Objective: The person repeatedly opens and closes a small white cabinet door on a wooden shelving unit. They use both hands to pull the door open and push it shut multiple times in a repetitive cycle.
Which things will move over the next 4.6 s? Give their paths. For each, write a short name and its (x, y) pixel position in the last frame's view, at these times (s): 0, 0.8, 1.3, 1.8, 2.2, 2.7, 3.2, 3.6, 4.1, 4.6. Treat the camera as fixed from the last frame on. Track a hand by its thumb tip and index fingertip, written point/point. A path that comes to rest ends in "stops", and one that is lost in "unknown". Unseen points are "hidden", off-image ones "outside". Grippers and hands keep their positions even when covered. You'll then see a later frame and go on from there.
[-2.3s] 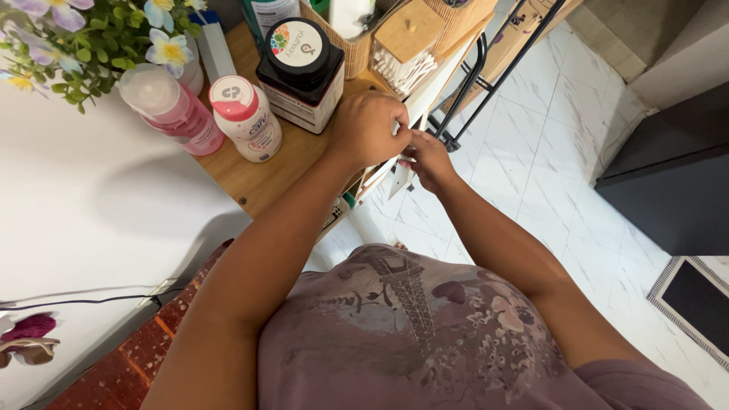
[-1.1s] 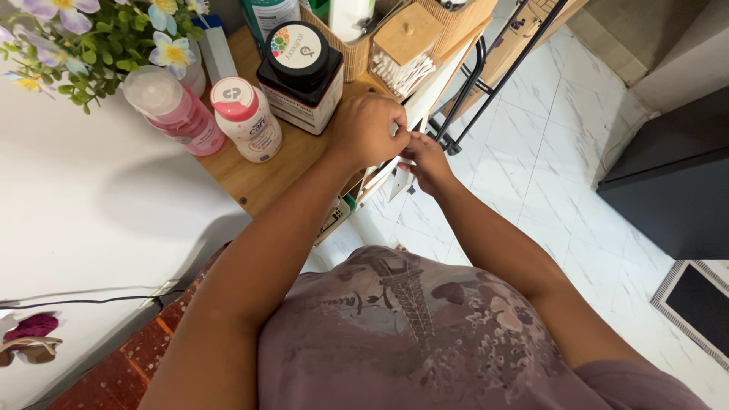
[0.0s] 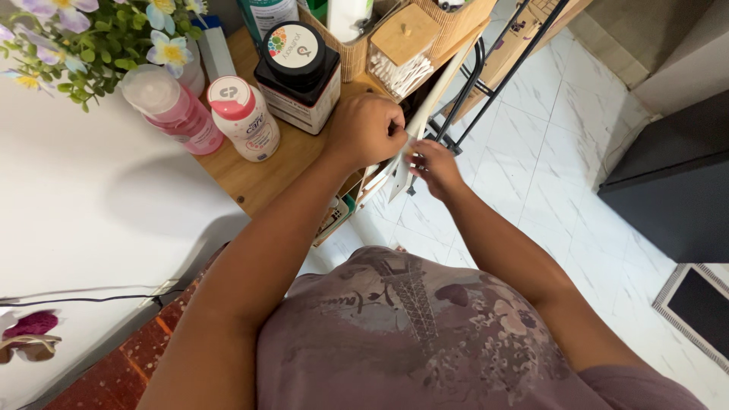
small white cabinet door: (434, 99) (474, 106) (432, 94) (452, 112) (457, 111) (431, 94) (471, 111) (440, 117) (437, 103) (469, 109)
right hand: (416, 145)/(413, 144) (487, 135)/(484, 136) (413, 144)/(408, 143) (460, 144)/(452, 143) (463, 143)/(457, 140) (407, 138)/(402, 139) (485, 137)/(480, 138) (439, 144)/(430, 145) (421, 145)/(415, 147) (483, 138)/(476, 138)

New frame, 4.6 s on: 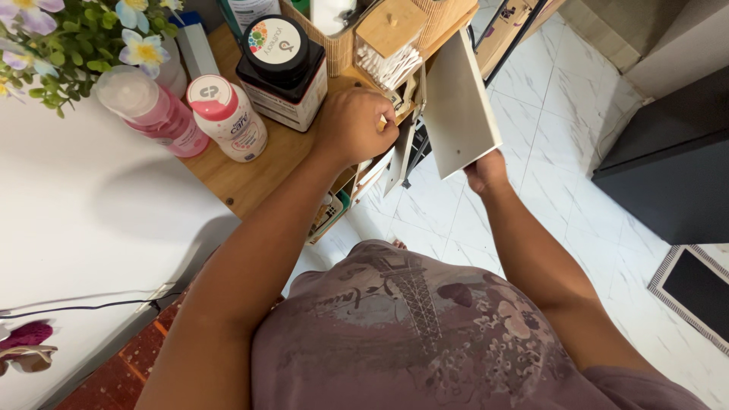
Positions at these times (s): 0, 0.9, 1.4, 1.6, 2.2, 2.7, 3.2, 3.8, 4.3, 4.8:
small white cabinet door: (460, 105) (434, 111) (437, 110) (423, 92) (452, 114) (430, 116) (427, 109) (445, 111) (422, 91) (463, 108)
right hand: (475, 133)/(468, 133) (439, 141)/(429, 142) (440, 140)/(433, 137) (405, 137)/(400, 140) (463, 141)/(458, 139) (429, 145)/(422, 147) (417, 145)/(410, 148) (451, 144)/(446, 143) (402, 139)/(396, 139) (475, 132)/(472, 131)

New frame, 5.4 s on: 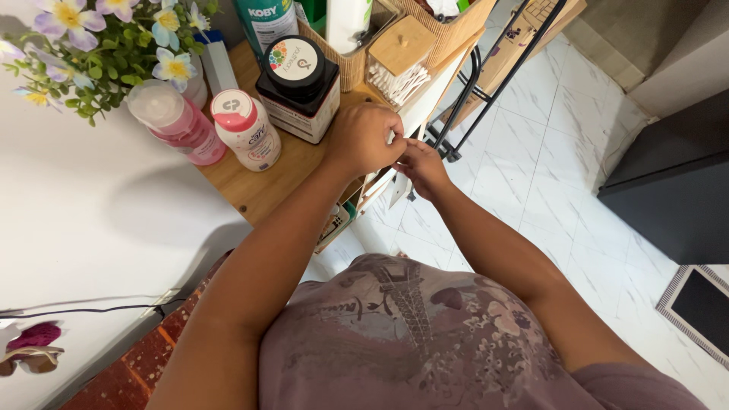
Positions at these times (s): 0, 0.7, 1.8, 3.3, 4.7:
small white cabinet door: (427, 102) (468, 118) (461, 122) (464, 120) (449, 120)
right hand: (406, 147)/(400, 146) (480, 146)/(474, 146) (472, 149)/(464, 149) (473, 150)/(467, 150) (452, 152)/(446, 150)

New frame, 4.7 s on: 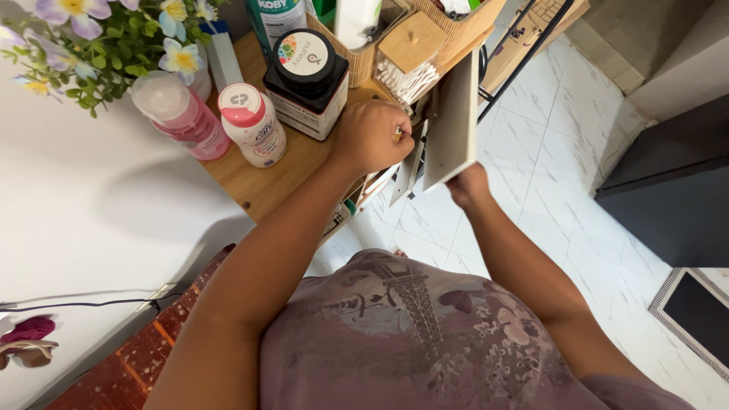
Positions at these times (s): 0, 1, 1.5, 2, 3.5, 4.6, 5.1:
small white cabinet door: (453, 120) (470, 119) (437, 109) (438, 123) (470, 118) (458, 122) (454, 121)
right hand: (456, 152)/(449, 150) (481, 150)/(476, 149) (424, 153)/(418, 151) (442, 153)/(433, 156) (482, 149)/(476, 150) (467, 156)/(460, 155) (461, 154)/(453, 151)

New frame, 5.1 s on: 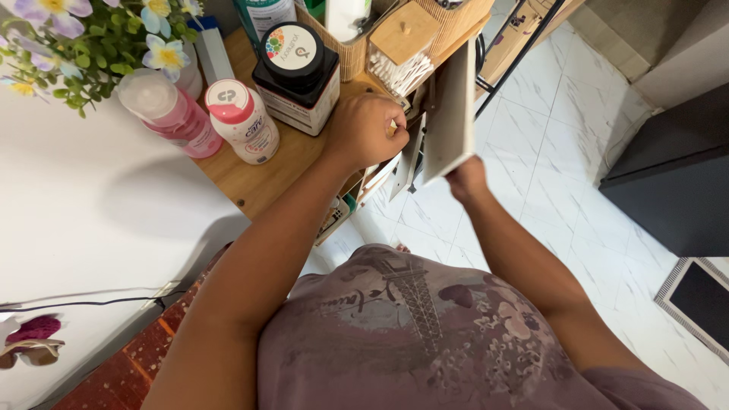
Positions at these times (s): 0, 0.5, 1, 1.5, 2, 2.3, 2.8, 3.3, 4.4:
small white cabinet door: (450, 112) (429, 96) (469, 108) (431, 98) (442, 116) (471, 110) (430, 97) (439, 116) (432, 98)
right hand: (457, 145)/(449, 142) (411, 142)/(405, 141) (478, 138)/(475, 138) (417, 144)/(410, 144) (447, 148)/(440, 148) (485, 140)/(480, 140) (417, 146)/(409, 143) (447, 147)/(439, 151) (414, 140)/(409, 144)

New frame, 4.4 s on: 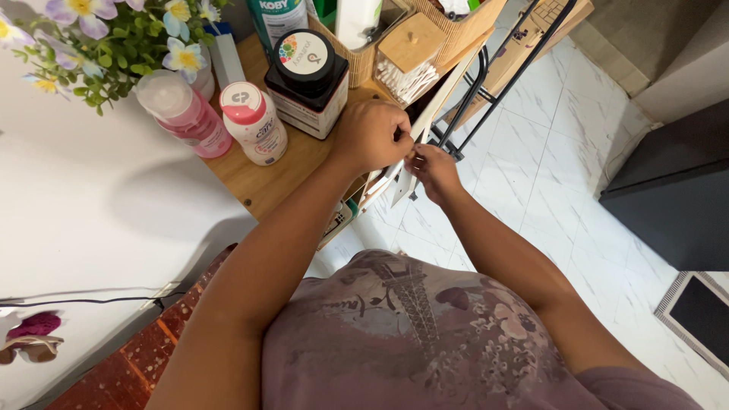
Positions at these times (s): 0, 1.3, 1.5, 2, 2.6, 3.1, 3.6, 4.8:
small white cabinet door: (436, 104) (441, 108) (451, 121) (454, 120) (438, 107) (471, 117) (432, 103) (435, 106)
right hand: (418, 145)/(412, 148) (427, 151)/(421, 154) (459, 154)/(451, 153) (460, 156)/(451, 151) (426, 151)/(419, 152) (488, 150)/(481, 150) (413, 146)/(405, 145) (423, 151)/(416, 151)

